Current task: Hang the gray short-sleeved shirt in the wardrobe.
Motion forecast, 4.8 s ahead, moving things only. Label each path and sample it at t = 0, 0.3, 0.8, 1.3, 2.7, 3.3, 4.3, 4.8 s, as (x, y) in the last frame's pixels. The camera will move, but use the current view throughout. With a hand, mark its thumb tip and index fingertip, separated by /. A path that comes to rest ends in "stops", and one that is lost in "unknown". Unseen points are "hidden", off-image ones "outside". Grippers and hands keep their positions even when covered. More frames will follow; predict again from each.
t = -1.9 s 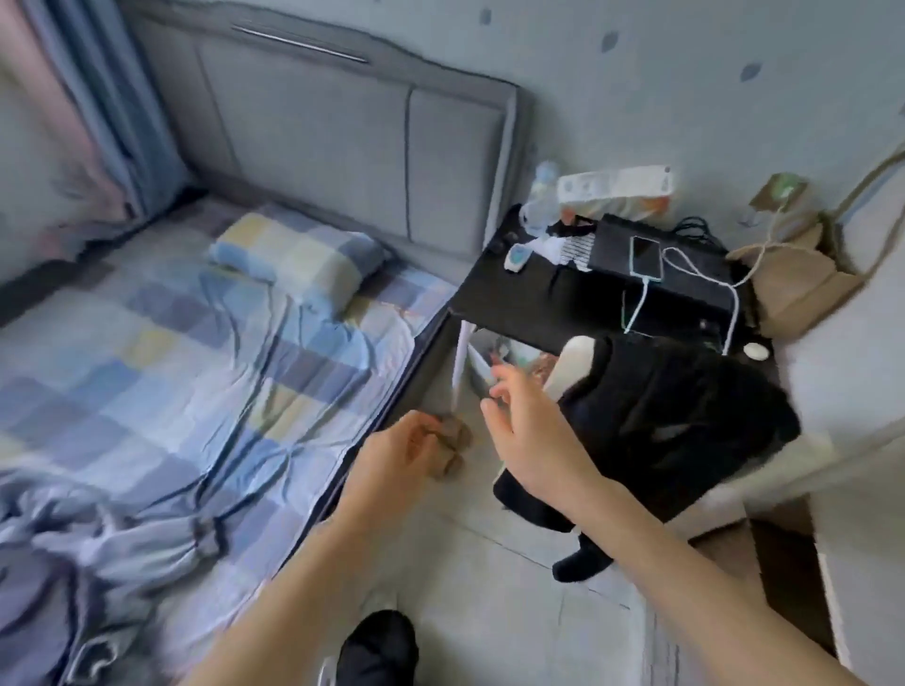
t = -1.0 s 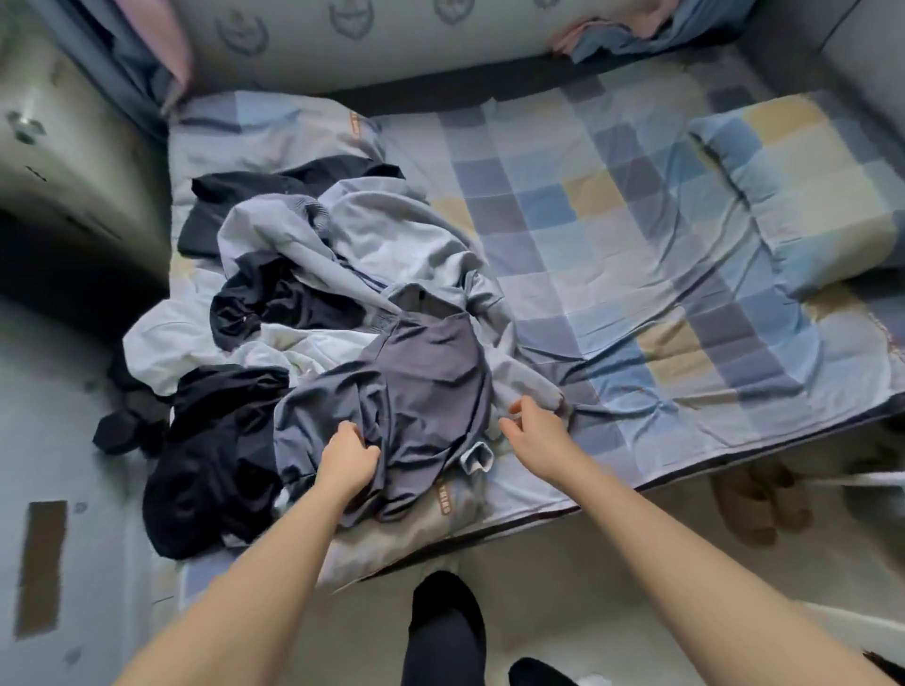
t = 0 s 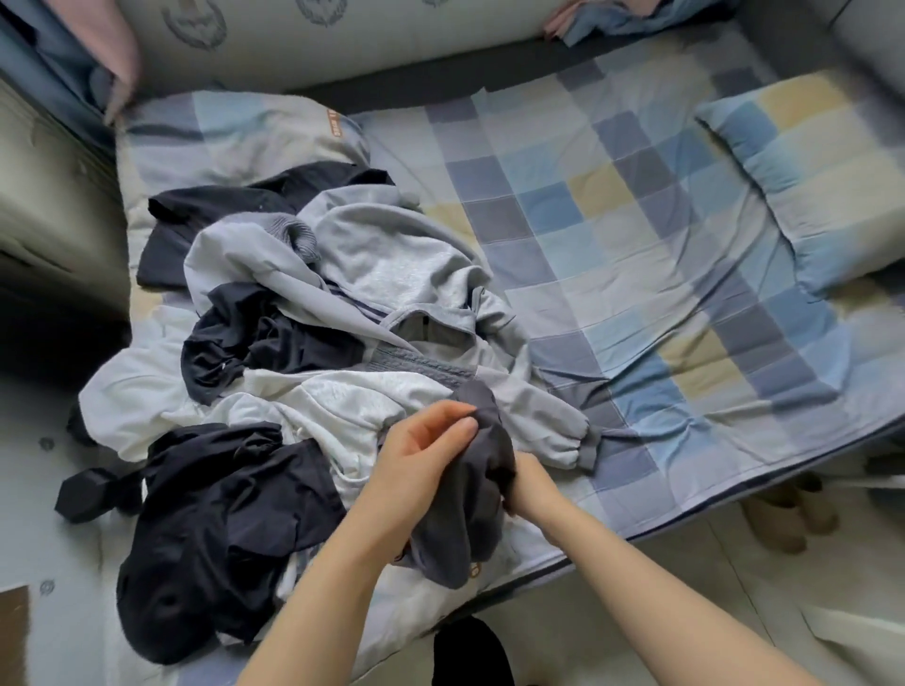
gray short-sleeved shirt: (464, 488) (564, 505) outside hidden hidden hidden hidden hidden
left hand: (471, 423)/(489, 422) (474, 376)/(501, 377) outside outside unknown
right hand: (499, 475)/(490, 486) (675, 476)/(678, 499) outside unknown

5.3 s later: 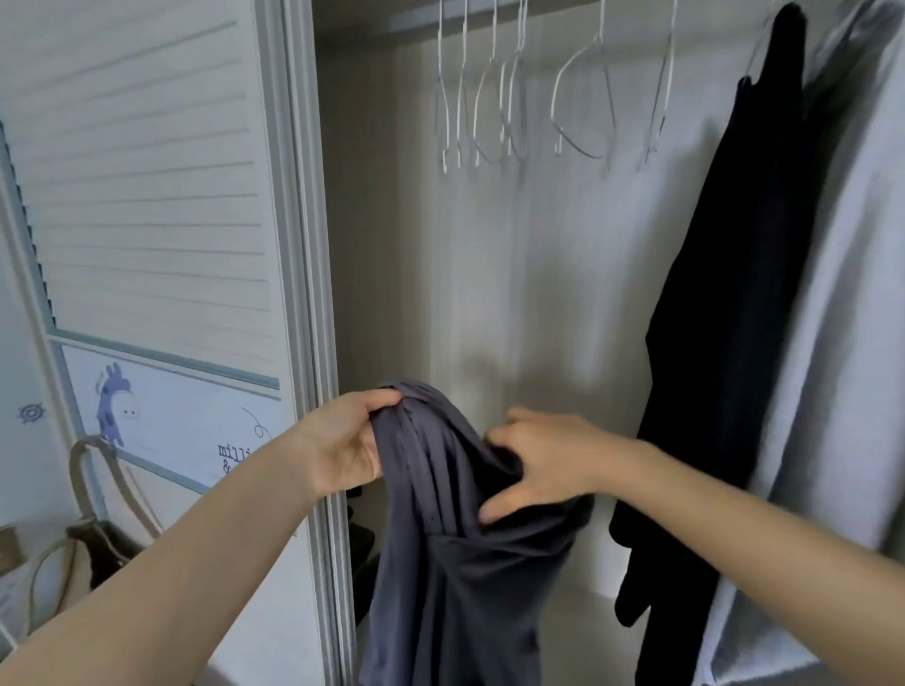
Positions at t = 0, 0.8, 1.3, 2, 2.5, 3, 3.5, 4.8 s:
gray short-sleeved shirt: (460, 545) (452, 524) (507, 415) (485, 368) (452, 376) (457, 437) (459, 456) (422, 466)
white wire hanger: (662, 88) (662, 88) (662, 88) (662, 88) (673, 68) (648, 107) (731, 122) (585, 349)
left hand: (405, 403)/(426, 412) (381, 464)/(363, 470) (446, 312)/(460, 314) (457, 257)/(481, 273) (430, 292)/(440, 304) (438, 296)/(453, 311) (467, 339)/(460, 350) (442, 320)/(441, 337)
right hand: (477, 517)/(510, 465) (565, 352)/(571, 353) (582, 318)/(593, 309) (675, 21)/(683, 47) (657, 61)/(641, 77) (674, 157)/(649, 156) (773, 224)/(734, 250) (715, 337)/(731, 384)

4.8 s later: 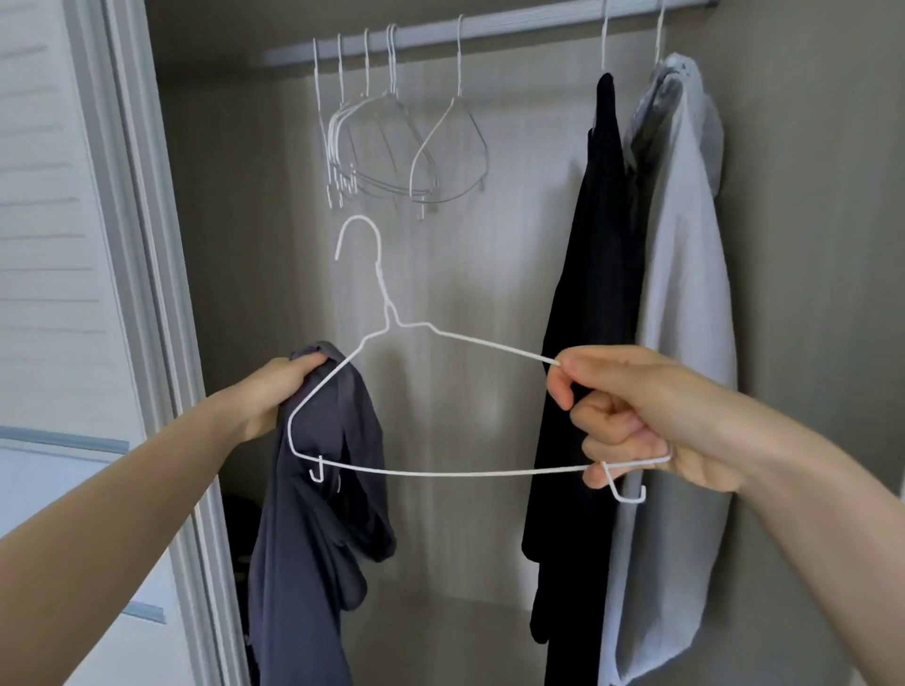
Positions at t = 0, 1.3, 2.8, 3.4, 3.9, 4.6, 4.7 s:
gray short-sleeved shirt: (314, 516) (283, 526) (386, 549) (451, 558) (446, 561) (435, 526) (440, 517)
white wire hanger: (431, 389) (387, 411) (361, 382) (456, 389) (478, 375) (421, 351) (431, 349)
left hand: (328, 357)/(331, 374) (336, 366)/(297, 397) (328, 342)/(317, 375) (404, 395)/(401, 402) (349, 404)/(344, 443) (336, 349)/(333, 392) (345, 347)/(339, 389)
right hand: (557, 364)/(569, 409) (516, 422)/(523, 470) (555, 473)/(551, 463) (516, 378)/(512, 392) (539, 374)/(531, 390) (549, 368)/(584, 406) (534, 376)/(540, 435)

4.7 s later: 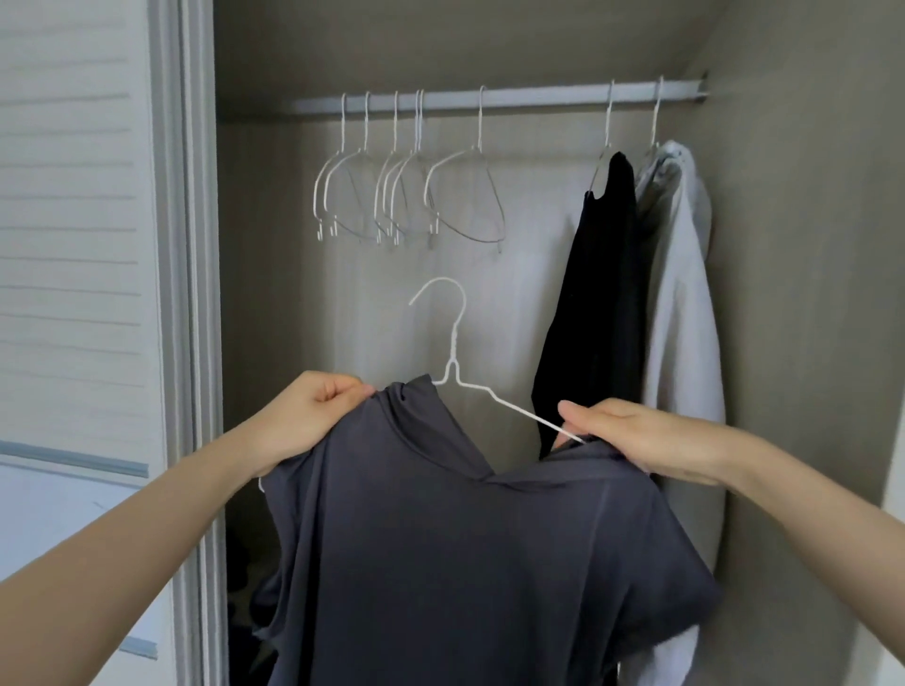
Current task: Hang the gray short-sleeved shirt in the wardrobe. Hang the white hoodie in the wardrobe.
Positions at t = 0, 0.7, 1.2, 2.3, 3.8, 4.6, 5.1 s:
gray short-sleeved shirt: (460, 552) (599, 478) (558, 355) (529, 348) hidden hidden hidden
white wire hanger: (455, 389) (571, 301) (571, 125) (549, 151) hidden hidden hidden
left hand: (371, 382)/(365, 423) (419, 396)/(428, 382) (598, 346)/(548, 269) (498, 384)/(513, 371) unknown
right hand: (552, 420)/(555, 475) (629, 315)/(616, 332) (567, 143)/(569, 138) (529, 213)/(548, 161) unknown

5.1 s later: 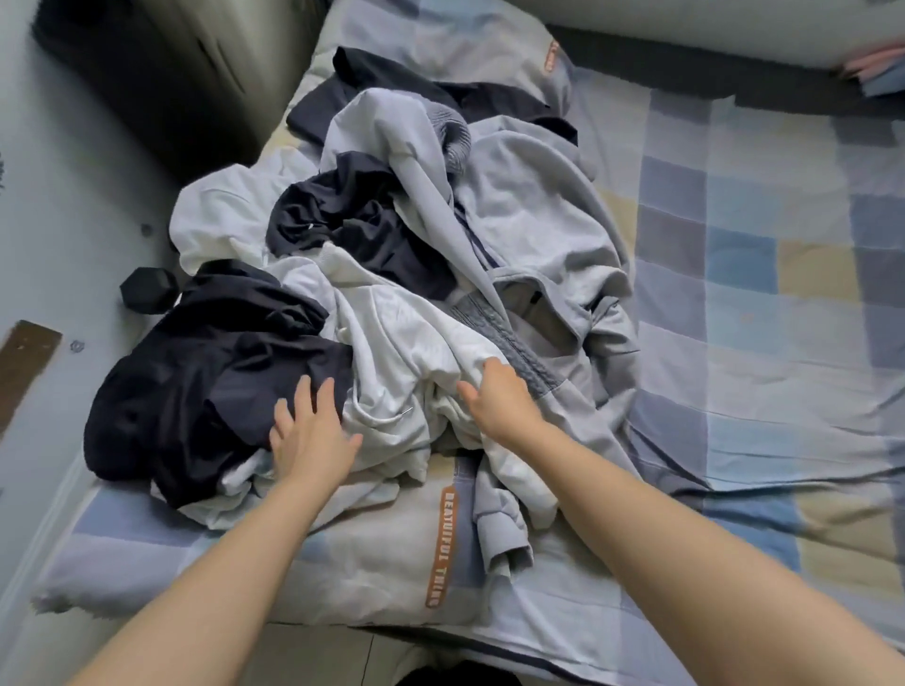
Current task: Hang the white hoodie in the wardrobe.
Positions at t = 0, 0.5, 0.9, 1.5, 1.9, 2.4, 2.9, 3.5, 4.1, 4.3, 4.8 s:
white hoodie with blue lettering: (403, 375) (384, 381) (434, 345) hidden hidden hidden hidden hidden hidden hidden hidden
black garment: (212, 379) (213, 378) (196, 375) (221, 632) (221, 632) (221, 632) hidden hidden hidden hidden hidden
left hand: (358, 431)/(322, 378) (293, 409)/(293, 410) (322, 399)/(326, 427) (610, 391)/(526, 101) unknown
right hand: (461, 382)/(486, 369) (443, 368)/(437, 374) (547, 305)/(522, 293) unknown

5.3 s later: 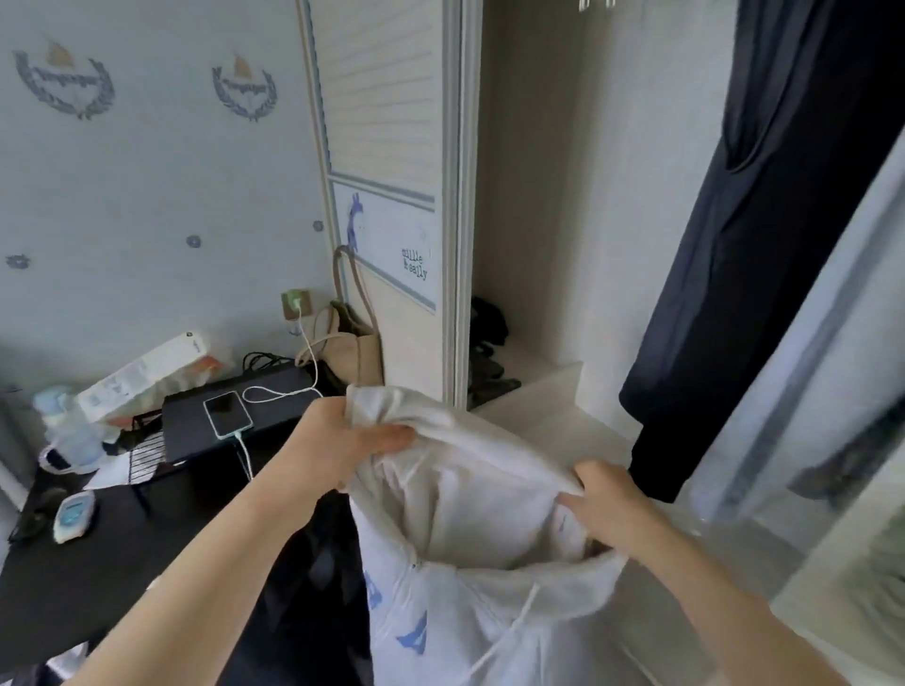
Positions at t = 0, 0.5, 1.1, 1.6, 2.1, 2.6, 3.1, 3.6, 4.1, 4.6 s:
white hoodie with blue lettering: (481, 566) (507, 393) (528, 291) (535, 209) (530, 182) (532, 171) (538, 207) (516, 293) (512, 328) (527, 330)
white wire hanger: hidden outside outside outside outside outside outside (623, 106) (605, 182) (575, 240)
left hand: (408, 442)/(391, 442) (471, 367)/(448, 371) (520, 164)/(522, 185) (552, 104)/(523, 104) (547, 91)/(517, 88) (551, 100)/(523, 99) (534, 118)/(530, 129) (524, 199)/(515, 204) (522, 224)/(518, 226) (546, 210)/(551, 211)
right hand: (554, 494)/(571, 504) (566, 328)/(551, 301) (609, 239)/(620, 239) outside outside outside outside (671, 96)/(639, 116) (683, 159)/(666, 193) (643, 236)/(623, 266)

